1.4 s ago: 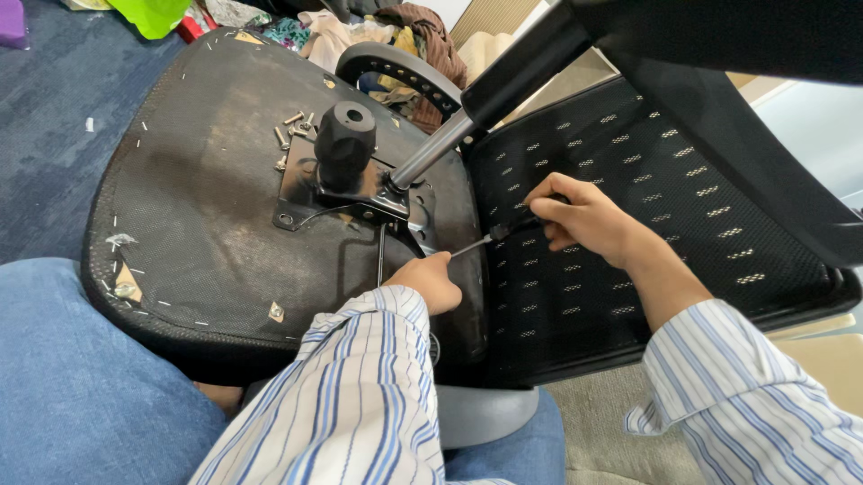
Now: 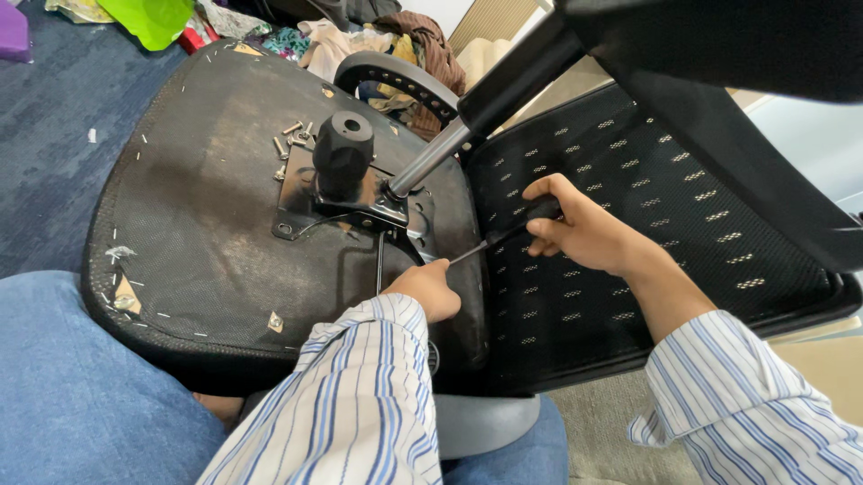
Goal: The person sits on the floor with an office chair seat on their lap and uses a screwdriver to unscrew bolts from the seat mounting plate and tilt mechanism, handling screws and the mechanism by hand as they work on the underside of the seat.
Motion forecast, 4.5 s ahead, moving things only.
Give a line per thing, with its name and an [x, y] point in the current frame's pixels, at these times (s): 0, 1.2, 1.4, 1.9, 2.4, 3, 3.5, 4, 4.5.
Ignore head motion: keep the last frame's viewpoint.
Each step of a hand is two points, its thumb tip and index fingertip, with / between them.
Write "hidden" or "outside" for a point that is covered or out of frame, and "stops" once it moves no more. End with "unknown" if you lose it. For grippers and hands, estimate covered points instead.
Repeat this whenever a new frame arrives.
right hand: [526, 218]/[521, 197] [525, 233]/[524, 224] [516, 239]/[518, 215] [523, 235]/[520, 222] [514, 248]/[507, 224] [521, 232]/[515, 216] [511, 228]/[509, 200] [514, 243]/[520, 244] [510, 226]/[508, 216]

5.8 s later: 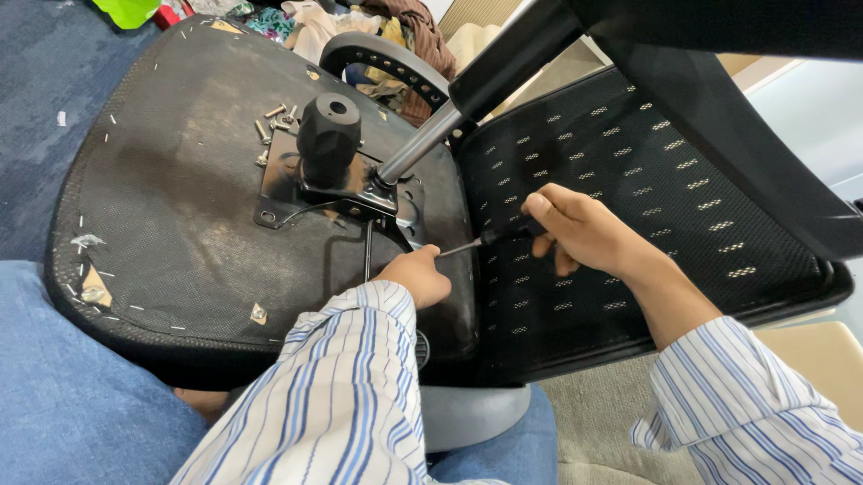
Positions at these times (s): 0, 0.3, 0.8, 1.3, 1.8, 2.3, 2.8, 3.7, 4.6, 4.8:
black-handled screwdriver: [496, 234] [493, 236] [491, 235] [492, 241] [487, 232] [490, 241] [499, 269] [484, 349] [475, 339] [478, 344]
left hand: [432, 287]/[432, 246] [431, 288]/[431, 247] [430, 288]/[432, 249] [428, 289]/[430, 252] [429, 285]/[430, 247] [428, 288]/[431, 254] [433, 281]/[435, 251] [433, 269]/[436, 261] [436, 264]/[435, 257] [433, 271]/[434, 258]
right hand: [531, 202]/[528, 220] [508, 234]/[510, 229] [511, 232]/[514, 214] [512, 237]/[512, 233] [504, 230]/[503, 205] [514, 250]/[510, 247] [525, 268]/[525, 257] [487, 361]/[493, 343] stops

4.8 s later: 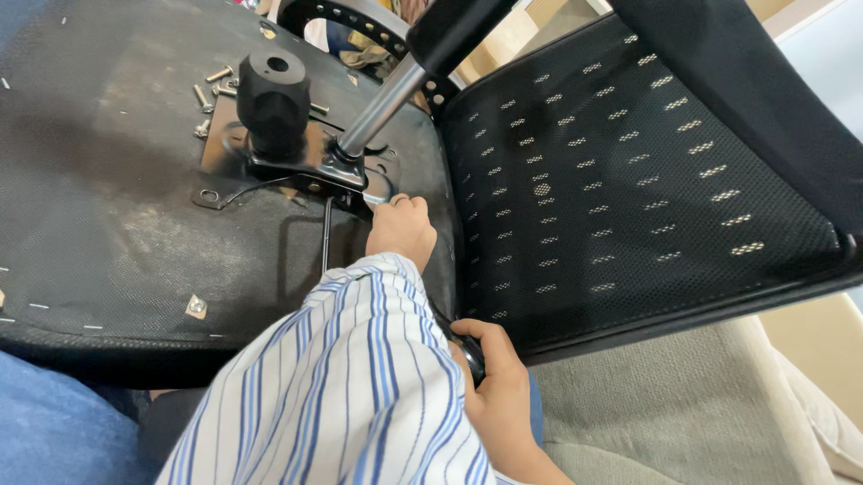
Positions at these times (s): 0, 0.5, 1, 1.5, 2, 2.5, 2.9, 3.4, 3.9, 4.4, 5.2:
black-handled screwdriver: [448, 330] [445, 324] [433, 308] [470, 284] [466, 294] [476, 305] [470, 308] [460, 300] [439, 260] [418, 273] [420, 260]
left hand: [408, 253]/[409, 239] [416, 244]/[418, 239] [394, 211]/[395, 211] [307, 198]/[293, 186] [349, 255]/[345, 242] [357, 282]/[350, 278] [350, 243]/[339, 241] [346, 249]/[327, 225] [394, 281]/[393, 255] [404, 289]/[401, 287] [429, 287]/[407, 261]
right hand: [453, 346]/[460, 330] [456, 345]/[463, 328] [448, 335]/[457, 318] [491, 301]/[501, 289] [506, 311]/[507, 299] [523, 306]/[527, 292] [515, 301]/[522, 286] [498, 291]/[508, 274] [464, 234]/[479, 230] [437, 274]/[425, 250] [409, 218]/[416, 213]

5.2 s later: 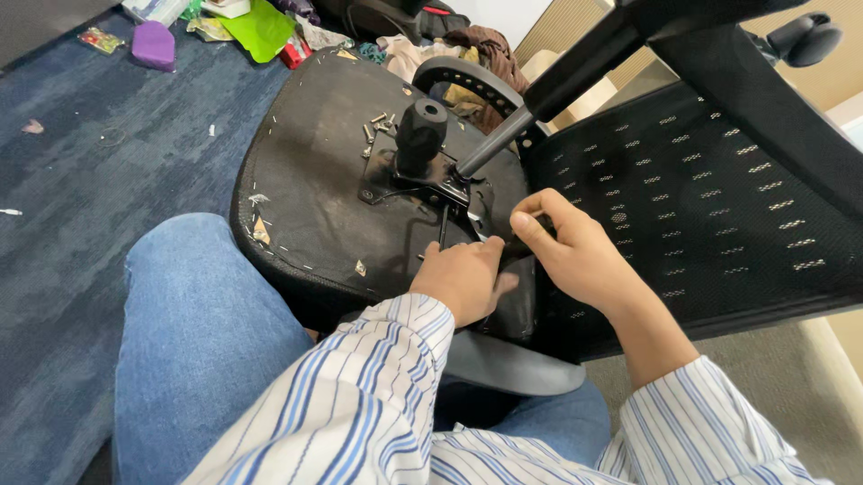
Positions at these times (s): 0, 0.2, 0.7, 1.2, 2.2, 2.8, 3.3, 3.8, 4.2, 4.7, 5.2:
black-handled screwdriver: [514, 248] [516, 253] [514, 252] [513, 252] [518, 257] [519, 257] [520, 255] [517, 254] [519, 256] [525, 262] [520, 263]
right hand: [510, 213]/[511, 213] [516, 219]/[533, 235] [524, 251]/[520, 236] [527, 243]/[520, 237] [517, 252]/[511, 241] [523, 264]/[512, 247] [525, 256]/[527, 246] [514, 247]/[520, 249] [521, 263]/[513, 248] [535, 279]/[524, 256] [519, 252]/[523, 262]

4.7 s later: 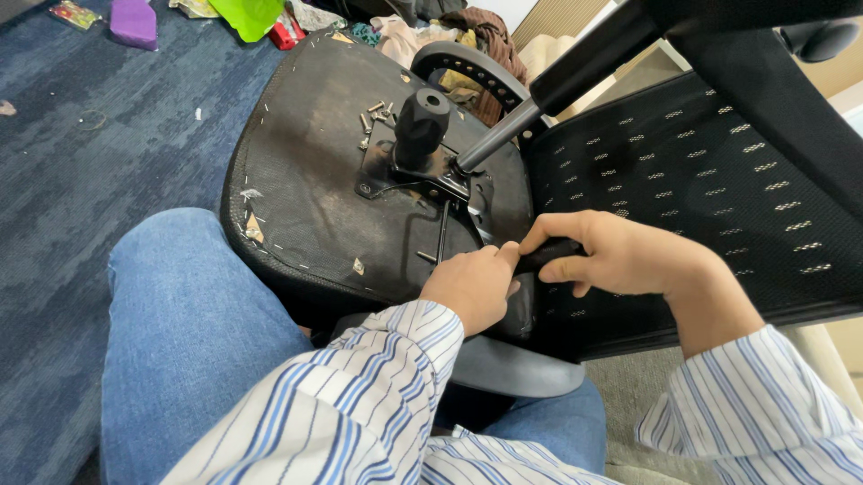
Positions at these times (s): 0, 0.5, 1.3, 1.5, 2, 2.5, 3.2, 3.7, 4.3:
black-handled screwdriver: [530, 260] [525, 261] [524, 259] [518, 264] [522, 260] [525, 266] [525, 263] [512, 267] [515, 264]
left hand: [512, 285]/[506, 260] [512, 284]/[501, 266] [502, 284]/[500, 265] [488, 280]/[496, 265] [490, 280]/[504, 255] [479, 261]/[485, 241] [531, 370]/[496, 341] [518, 353]/[495, 334] [492, 281]/[498, 257]
right hand: [541, 278]/[529, 253] [525, 250]/[527, 260] [538, 239]/[535, 244] [550, 267]/[537, 262] [535, 242]/[540, 238] [551, 238]/[546, 229] [543, 238]/[558, 242] [540, 275]/[532, 250] [547, 275]/[539, 255]

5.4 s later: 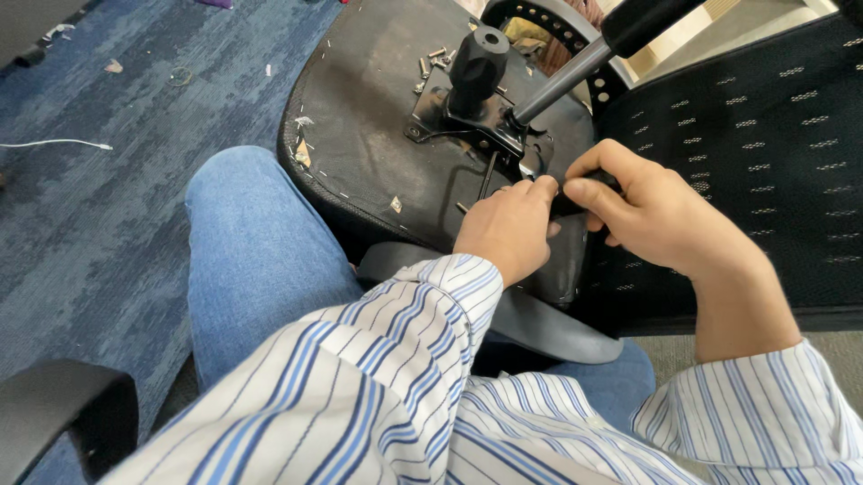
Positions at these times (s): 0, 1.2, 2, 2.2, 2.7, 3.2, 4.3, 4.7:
black-handled screwdriver: [564, 203] [567, 190] [569, 192] [566, 200] [566, 198] [565, 193] [571, 188] [576, 202]
left hand: [552, 230]/[544, 205] [557, 226]/[556, 181] [556, 218]/[552, 191] [547, 226]/[557, 194] [556, 226]/[553, 193] [557, 222]/[553, 192] [554, 223]/[543, 202] [558, 230]/[550, 209]
right hand: [572, 186]/[572, 183] [610, 115]/[589, 175] [587, 156]/[601, 150] [578, 172]/[606, 161] [582, 168]/[590, 143] [595, 168]/[600, 151] [589, 177]/[608, 149] [604, 209]/[601, 194]

